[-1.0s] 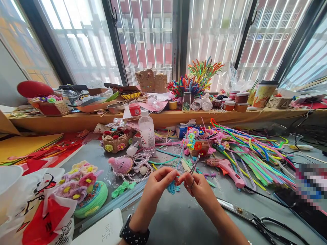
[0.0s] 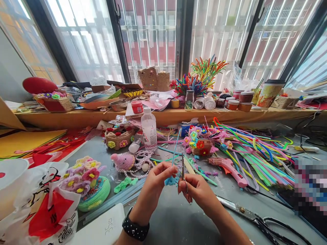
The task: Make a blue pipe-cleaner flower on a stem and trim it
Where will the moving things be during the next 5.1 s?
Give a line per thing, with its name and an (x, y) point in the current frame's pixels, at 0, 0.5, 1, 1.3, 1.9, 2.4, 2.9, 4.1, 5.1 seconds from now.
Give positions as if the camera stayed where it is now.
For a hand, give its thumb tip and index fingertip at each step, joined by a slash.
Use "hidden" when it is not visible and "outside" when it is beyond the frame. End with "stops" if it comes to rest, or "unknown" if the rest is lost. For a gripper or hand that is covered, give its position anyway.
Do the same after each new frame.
blue pipe-cleaner flower on a stem: (171, 180) (177, 196) (176, 183) (173, 181) (174, 185) (175, 186) (174, 184) (174, 190) (172, 190)
small silver scissors: (183, 174) (206, 167) (207, 163) (182, 178) (181, 180) stops
left hand: (176, 167)/(173, 174) (191, 182)/(183, 188) (181, 170)/(181, 175) (177, 167)/(177, 174) (179, 171)/(178, 179) (181, 170)/(180, 180) (178, 168)/(177, 177) (181, 171)/(178, 183) (179, 171)/(175, 181)
right hand: (179, 182)/(180, 194) (193, 167)/(192, 171) (200, 163)/(191, 172) (182, 190)/(176, 199) (178, 194)/(181, 200) (179, 193)/(180, 201) (171, 186)/(180, 203) (184, 194)/(179, 211) (175, 191)/(184, 211)

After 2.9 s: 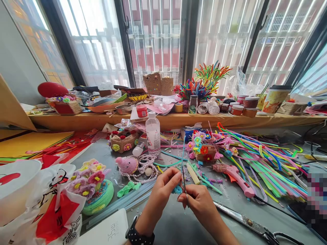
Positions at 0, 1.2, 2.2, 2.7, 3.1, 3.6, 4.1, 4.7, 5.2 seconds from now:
blue pipe-cleaner flower on a stem: (178, 189) (178, 196) (176, 196) (175, 195) (175, 199) (176, 200) (177, 199) (175, 204) (175, 205)
left hand: (182, 173)/(181, 182) (185, 177)/(182, 188) (183, 176)/(179, 186) (181, 173)/(180, 183) (185, 178)/(181, 187) (185, 178)/(181, 188) (185, 177)/(181, 188) (188, 182)/(181, 193) (189, 183)/(182, 192)
right hand: (175, 191)/(183, 209) (188, 200)/(182, 218) (179, 197)/(187, 218) (174, 194)/(185, 215) (183, 201)/(185, 219) (185, 198)/(184, 217) (182, 192)/(188, 215) (190, 192)/(186, 211) (186, 192)/(189, 211)

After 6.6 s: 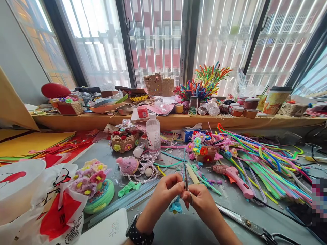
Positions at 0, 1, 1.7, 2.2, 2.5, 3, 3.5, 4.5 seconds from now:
blue pipe-cleaner flower on a stem: (175, 206) (175, 205) (176, 206) (176, 206) (177, 207) (175, 207) (175, 211) (176, 213)
left hand: (186, 183)/(180, 191) (186, 183)/(181, 191) (187, 185)/(182, 192) (187, 184)/(181, 192) (187, 184)/(181, 192) (185, 176)/(184, 184) (188, 180)/(183, 188) (188, 181)/(184, 189)
right hand: (182, 191)/(188, 209) (183, 194)/(187, 212) (188, 192)/(187, 211) (186, 193)/(188, 213) (183, 188)/(191, 210) (183, 192)/(186, 212) (189, 192)/(187, 208) (186, 192)/(189, 210)

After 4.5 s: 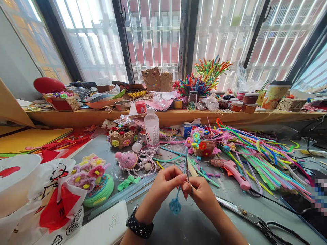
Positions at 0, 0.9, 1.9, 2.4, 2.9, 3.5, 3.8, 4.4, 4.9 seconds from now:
blue pipe-cleaner flower on a stem: (175, 205) (173, 204) (173, 205) (172, 198) (172, 200) (170, 200) (171, 199) stops

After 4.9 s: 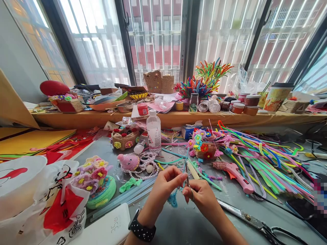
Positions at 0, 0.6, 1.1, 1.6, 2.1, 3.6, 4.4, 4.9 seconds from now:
blue pipe-cleaner flower on a stem: (173, 199) (177, 198) (175, 196) (175, 200) (176, 199) (170, 157) (184, 150) (190, 155)
small silver scissors: (187, 176) (187, 179) (186, 177) (187, 179) (186, 176) (202, 171) (192, 174) (187, 180)
left hand: (188, 174)/(182, 181) (185, 171)/(187, 181) (186, 171)/(187, 183) (187, 174)/(185, 185) (186, 173)/(186, 185) (176, 169)/(175, 166) (182, 169)/(184, 170) (185, 172)/(176, 171)
right hand: (182, 187)/(187, 204) (187, 189)/(186, 204) (185, 190)/(184, 207) (183, 192)/(185, 206) (185, 190)/(188, 208) (188, 179)/(187, 188) (187, 183)/(179, 198) (185, 193)/(180, 207)

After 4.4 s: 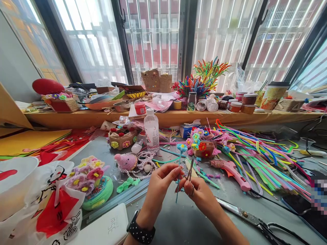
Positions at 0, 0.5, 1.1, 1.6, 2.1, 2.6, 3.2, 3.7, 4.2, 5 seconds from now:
blue pipe-cleaner flower on a stem: (182, 149) (188, 154) (191, 151) (191, 151) (185, 149) (188, 150) (191, 149) (182, 146) (179, 144) (180, 144)
small silver scissors: (190, 173) (185, 179) (188, 175) (186, 176) (185, 175) (187, 174) (185, 177) (185, 176) stops
left hand: (180, 168)/(182, 169) (183, 171)/(174, 170) (188, 176)/(184, 178) (187, 175)/(185, 180) (185, 174)/(184, 178) (186, 175)/(184, 181) (185, 175)/(187, 180) (180, 172)/(181, 179) (179, 169)/(178, 174) (182, 171)/(182, 177)
right hand: (185, 182)/(177, 197) (182, 192)/(178, 206) (183, 183)/(183, 201) (182, 186)/(182, 202) (180, 185)/(184, 204) (181, 185)/(181, 203) (179, 188)/(179, 212) (183, 188)/(178, 210) (182, 188)/(180, 202) (178, 185)/(184, 205)

